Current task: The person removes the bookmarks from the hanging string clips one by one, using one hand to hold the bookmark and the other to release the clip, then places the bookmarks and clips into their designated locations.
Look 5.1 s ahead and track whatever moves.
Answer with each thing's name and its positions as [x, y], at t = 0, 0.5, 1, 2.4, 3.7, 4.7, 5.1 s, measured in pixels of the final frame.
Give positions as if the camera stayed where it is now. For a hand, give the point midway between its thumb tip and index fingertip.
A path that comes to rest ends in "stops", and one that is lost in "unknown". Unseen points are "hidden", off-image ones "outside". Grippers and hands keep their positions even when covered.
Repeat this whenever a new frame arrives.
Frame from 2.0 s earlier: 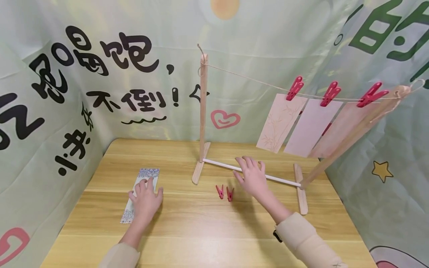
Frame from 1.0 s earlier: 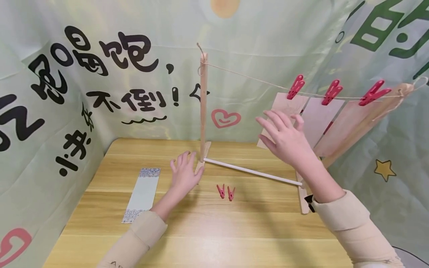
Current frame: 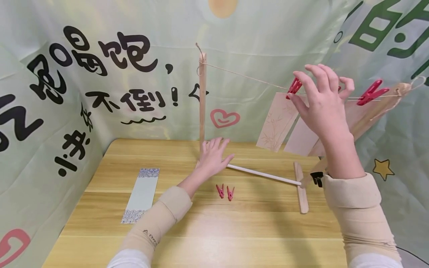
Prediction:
peach bookmark with bamboo pattern: [278, 122] [278, 122] [278, 122] [275, 122] [269, 124] [241, 131] [234, 138]
red clothespin: [294, 87] [294, 87] [294, 87] [292, 89] [309, 81] [294, 104] [286, 120]
left hand: [236, 147] [251, 141] [261, 139] [260, 141] [255, 143] [231, 150] [223, 154]
right hand: [297, 83] [302, 78] [303, 76] [302, 80] [321, 70] [300, 101] [289, 117]

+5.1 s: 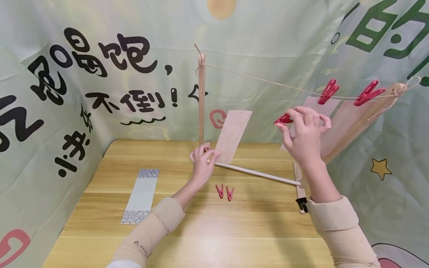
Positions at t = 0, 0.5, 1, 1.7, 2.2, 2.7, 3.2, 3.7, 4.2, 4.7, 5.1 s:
peach bookmark with bamboo pattern: [232, 137] [219, 143] [208, 150] [190, 161] [177, 168] [164, 173] [158, 180] [154, 187] [150, 191] stops
red clothespin: [284, 120] [272, 135] [263, 148] [254, 163] [250, 172] [249, 179] [247, 187] [244, 192] [243, 193] [241, 195] hidden
left hand: [222, 155] [211, 161] [201, 169] [187, 180] [173, 187] [159, 191] [151, 197] [145, 202] [142, 204] stops
right hand: [287, 117] [275, 133] [265, 148] [256, 163] [252, 171] [250, 179] [248, 184] [247, 189] [245, 193] stops

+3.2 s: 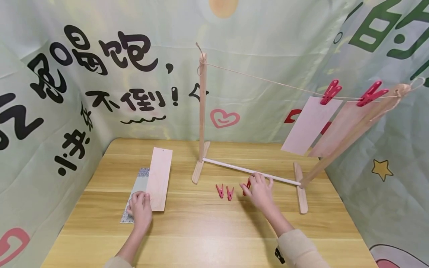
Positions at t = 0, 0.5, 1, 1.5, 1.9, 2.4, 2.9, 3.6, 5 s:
peach bookmark with bamboo pattern: [158, 179] [154, 187] [150, 190] stops
red clothespin: [247, 187] [245, 192] [243, 193] [242, 195] hidden hidden hidden hidden [240, 197]
left hand: [151, 196] [145, 201] [142, 203] [141, 204] [139, 205] [139, 207] [139, 208] [138, 208] [139, 201]
right hand: [249, 184] [247, 189] [246, 193] [245, 195] [244, 194] [245, 191] [244, 190] [244, 191] [245, 186]

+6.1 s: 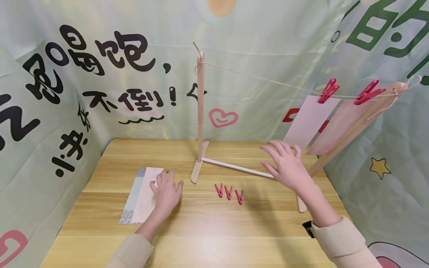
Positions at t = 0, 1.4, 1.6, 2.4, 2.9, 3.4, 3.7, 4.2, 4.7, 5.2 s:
pale lavender bookmark: [309, 123] [309, 123] [309, 123] [309, 123] [309, 123] [309, 123] [306, 126] [304, 127] [304, 127] [301, 128]
red clothespin: [328, 91] [328, 91] [328, 91] [328, 91] [328, 91] [328, 92] [328, 92] [328, 93] [329, 94] [337, 87]
left hand: [182, 176] [242, 156] [247, 153] [266, 148] [281, 148] [288, 145] [288, 147] [285, 148] stops
right hand: [265, 156] [329, 94] [336, 89] [340, 83] [336, 84] [336, 84] [337, 85] [338, 85] [340, 87] [350, 77]

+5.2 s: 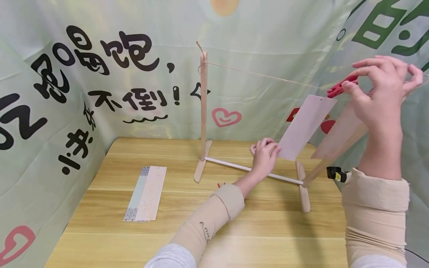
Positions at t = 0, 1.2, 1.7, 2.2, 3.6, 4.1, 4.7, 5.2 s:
pale lavender bookmark: [305, 127] [280, 134] [266, 141] [253, 148] [205, 165] [189, 171] [172, 180] [162, 185]
red clothespin: [342, 86] [335, 97] [311, 120] [295, 137] [273, 162] [266, 172] [261, 181] [259, 188]
left hand: [286, 147] [265, 154] [253, 159] [241, 167] [199, 185] [182, 191] [165, 198] [155, 201]
right hand: [356, 76] [345, 92] [315, 118] [299, 137] [276, 162] [268, 172] [262, 180] [261, 187]

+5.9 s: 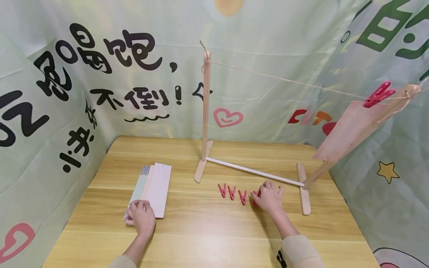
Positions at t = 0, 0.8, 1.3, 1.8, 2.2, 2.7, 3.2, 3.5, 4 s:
left hand: [150, 204] [146, 206] [146, 206] [146, 207] [146, 206] [145, 206] [152, 198] [164, 191] [186, 182]
right hand: [260, 196] [257, 198] [257, 195] [257, 194] [258, 194] [257, 194] [262, 188] [263, 179] [273, 169]

